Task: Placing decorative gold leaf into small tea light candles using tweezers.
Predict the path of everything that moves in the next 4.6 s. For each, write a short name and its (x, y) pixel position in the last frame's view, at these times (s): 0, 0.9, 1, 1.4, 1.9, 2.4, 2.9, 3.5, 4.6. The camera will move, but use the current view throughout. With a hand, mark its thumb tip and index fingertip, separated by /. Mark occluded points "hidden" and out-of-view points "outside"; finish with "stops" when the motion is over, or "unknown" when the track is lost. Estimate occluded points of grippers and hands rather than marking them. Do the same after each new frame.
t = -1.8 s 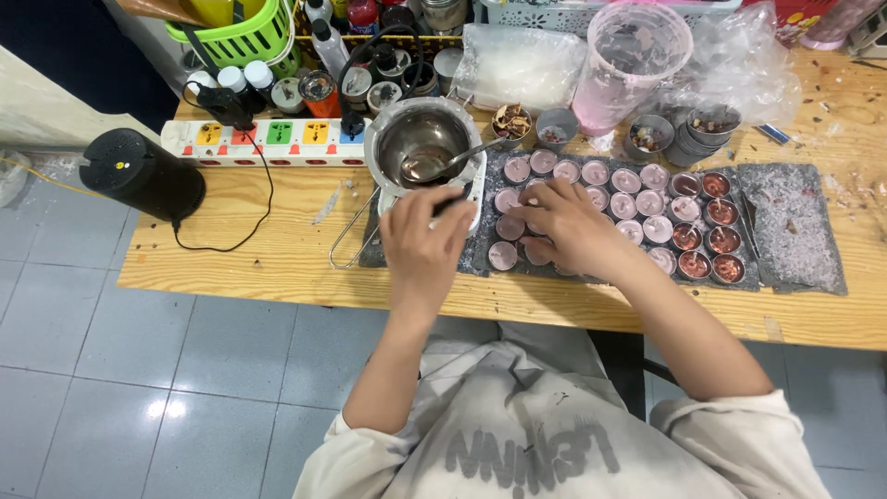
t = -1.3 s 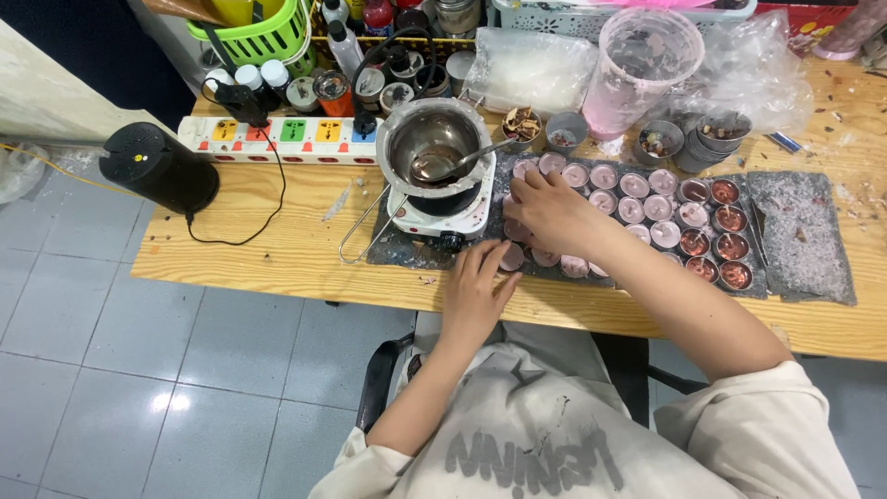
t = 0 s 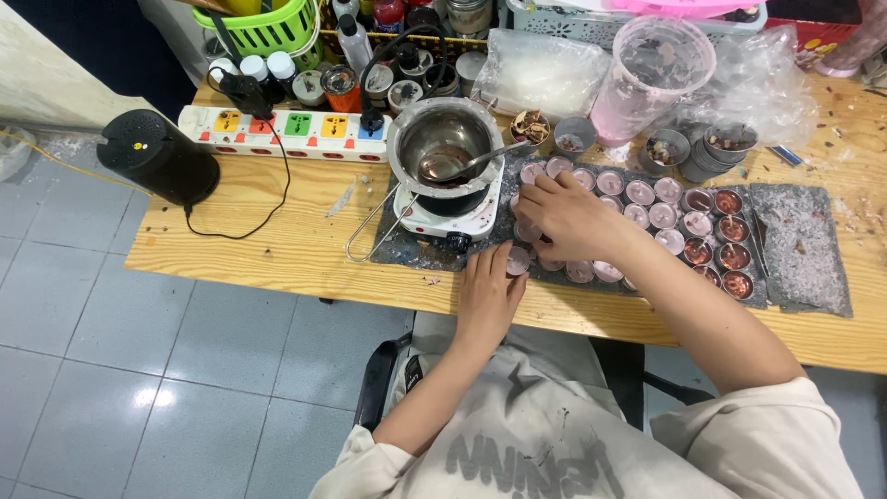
left hand: (526, 278)/(507, 242) (533, 278)/(508, 232) (532, 278)/(510, 231) (535, 278)/(507, 231) (537, 280)/(513, 233) (542, 281)/(512, 230) (539, 280)/(511, 233) (541, 282)/(515, 234) (567, 277)/(560, 225)
right hand: (547, 246)/(525, 213) (548, 225)/(521, 203) (544, 224)/(516, 198) (537, 225)/(512, 194) (537, 220)/(509, 186) (531, 188)/(523, 168) (544, 197)/(538, 171) (541, 204)/(533, 173) (560, 215)/(540, 184)

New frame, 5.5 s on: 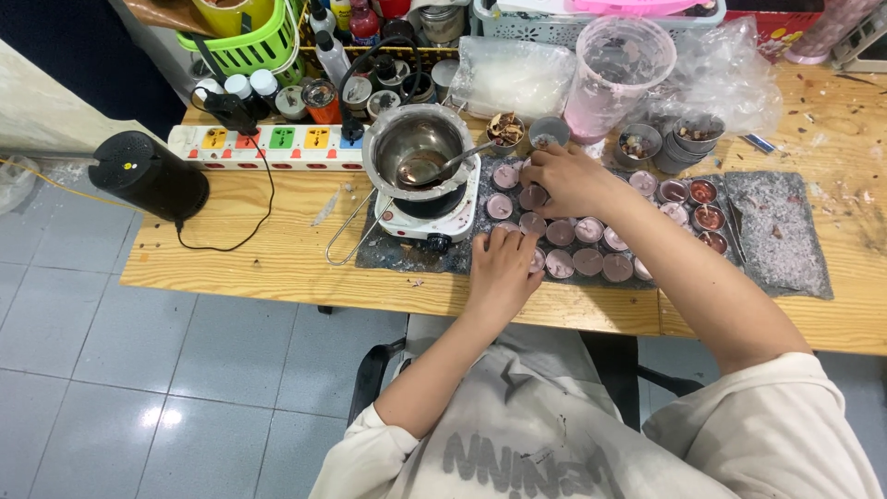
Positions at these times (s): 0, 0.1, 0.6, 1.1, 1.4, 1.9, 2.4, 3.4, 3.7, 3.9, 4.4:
small metal cup of dried petals and gold flakes: (504, 130) (504, 130) (504, 130) (504, 130) (504, 130) (504, 130) (506, 134) (581, 225) (602, 248) (599, 250) (579, 237)
left hand: (540, 273)/(535, 235) (539, 272)/(537, 235) (542, 277)/(538, 237) (545, 273)/(549, 232) (547, 277)/(552, 226) (559, 265)/(558, 220) (563, 233)/(550, 212) (568, 213)/(578, 205) (590, 234)/(605, 230) (590, 235)/(603, 233) (574, 222)/(588, 215)
right hand: (542, 214)/(530, 187) (546, 213)/(535, 189) (548, 222)/(523, 190) (558, 222)/(543, 184) (553, 218)/(547, 184) (626, 214)/(625, 190) (497, 160)/(512, 112) (577, 253)/(602, 188) (628, 237)/(625, 215) (633, 240)/(632, 219) (746, 265)/(761, 263)

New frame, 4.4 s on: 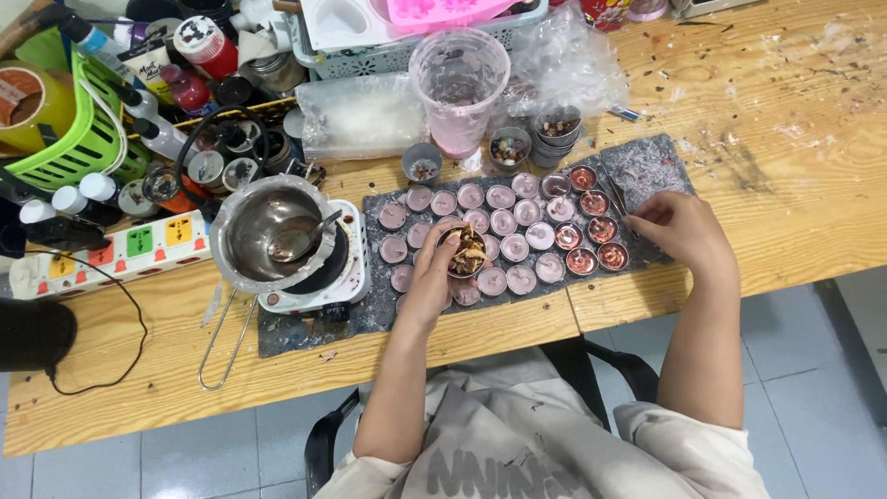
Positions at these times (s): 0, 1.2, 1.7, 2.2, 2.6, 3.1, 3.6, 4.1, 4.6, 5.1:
small metal cup of dried petals and gold flakes: (463, 252) (472, 255) (473, 257) (518, 247) (598, 218) (661, 198) (663, 188) (651, 182) (488, 222) (489, 255)
metal tweezers: (615, 195) (622, 192) (626, 185) (624, 184) (631, 186) (648, 169) (667, 149) (688, 128) (645, 150) (559, 230)
left hand: (454, 238)/(466, 226) (462, 243)/(475, 232) (463, 244)/(476, 235) (511, 229)/(523, 225) (617, 227)/(607, 209) (678, 198)/(658, 190) (678, 188)/(658, 183) (665, 180)/(657, 169) (484, 207)/(491, 200) (485, 247)/(491, 233)
right hand: (629, 225)/(641, 218) (634, 207)/(644, 206) (638, 190)/(638, 179) (631, 201)/(634, 187) (637, 209)/(637, 188) (662, 207)/(634, 177) (664, 197)/(641, 170) (694, 119)/(687, 119) (622, 148)/(625, 143) (555, 228)/(573, 220)

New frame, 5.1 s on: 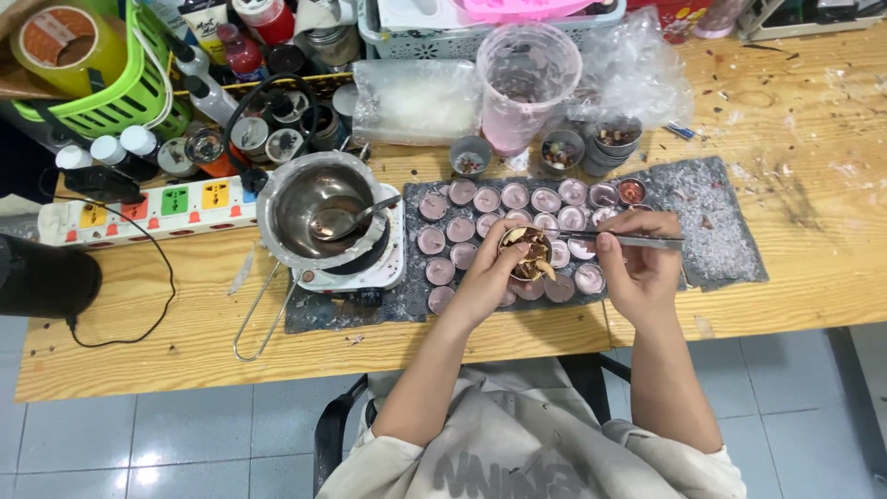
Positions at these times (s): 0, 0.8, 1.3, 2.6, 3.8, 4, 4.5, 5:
small metal cup of dried petals and gold flakes: (525, 254) (477, 241) (477, 243) (494, 251) (471, 244) stops
metal tweezers: (619, 238) (604, 245) (590, 254) (605, 269) (567, 284) (558, 283) (554, 290) (557, 292)
left hand: (522, 245)/(530, 231) (472, 235)/(478, 219) (473, 237)/(480, 221) (499, 249)/(496, 228) (478, 241)/(474, 220) stops
right hand: (603, 235)/(625, 230) (591, 244)/(607, 235) (578, 253)/(594, 243) (582, 269)/(607, 257) (555, 287)/(565, 279) (545, 288)/(554, 280) (539, 294)/(549, 285) (543, 297)/(554, 290)

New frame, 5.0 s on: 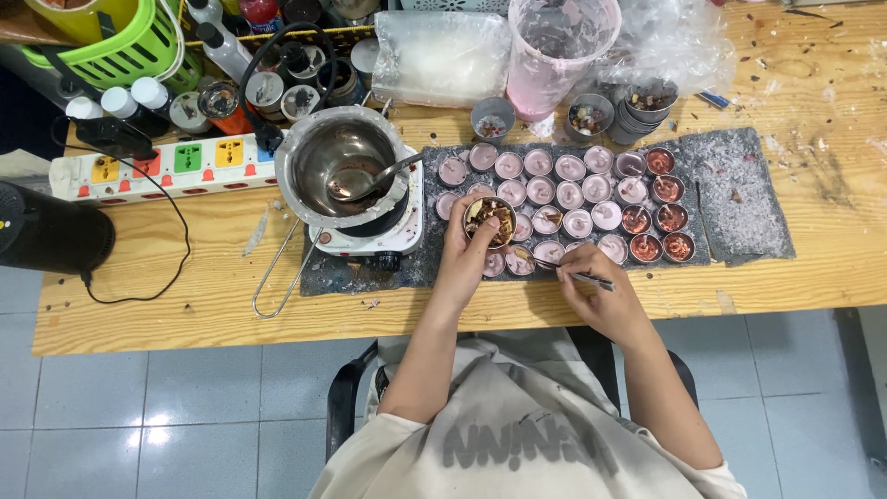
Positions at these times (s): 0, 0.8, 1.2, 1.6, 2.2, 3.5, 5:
small metal cup of dried petals and gold flakes: (488, 222) (505, 229) (501, 228) (494, 223) (494, 225) (497, 227) (532, 233)
metal tweezers: (571, 272) (584, 276) (612, 269) (602, 262) (604, 277) stops
left hand: (493, 219)/(490, 197) (511, 229)/(505, 205) (505, 227)/(500, 204) (498, 223)/(493, 202) (498, 225)/(493, 203) (500, 226)/(497, 205) (535, 233)/(533, 213)
right hand: (557, 277)/(569, 269) (557, 271)/(575, 264) (588, 267)/(613, 260) (589, 263)/(604, 260) (586, 277)/(600, 273) stops

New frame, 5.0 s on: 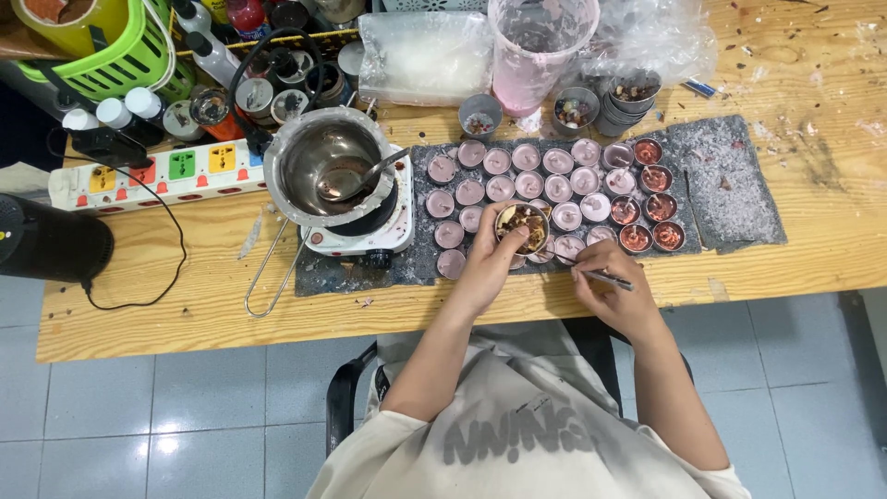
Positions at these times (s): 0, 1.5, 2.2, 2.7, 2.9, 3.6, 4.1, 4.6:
small metal cup of dried petals and gold flakes: (521, 229) (527, 232) (488, 221) (488, 221) (490, 222) (489, 220) stops
metal tweezers: (593, 272) (636, 197) (570, 140) (563, 148) (563, 151) (564, 157) (576, 186) (593, 169)
left hand: (524, 229)/(522, 209) (525, 238)/(526, 209) (489, 226)/(483, 197) (490, 227)/(485, 197) (490, 227)/(485, 197) (489, 227)/(484, 196) (488, 220)/(482, 193) (487, 219)/(480, 194)
right hand: (572, 276)/(584, 268) (615, 187)/(638, 186) (556, 150)/(566, 135) (551, 162)/(561, 147) (555, 163)/(561, 148) (551, 170)/(560, 156) (561, 193)/(572, 179) (570, 176)/(588, 161)

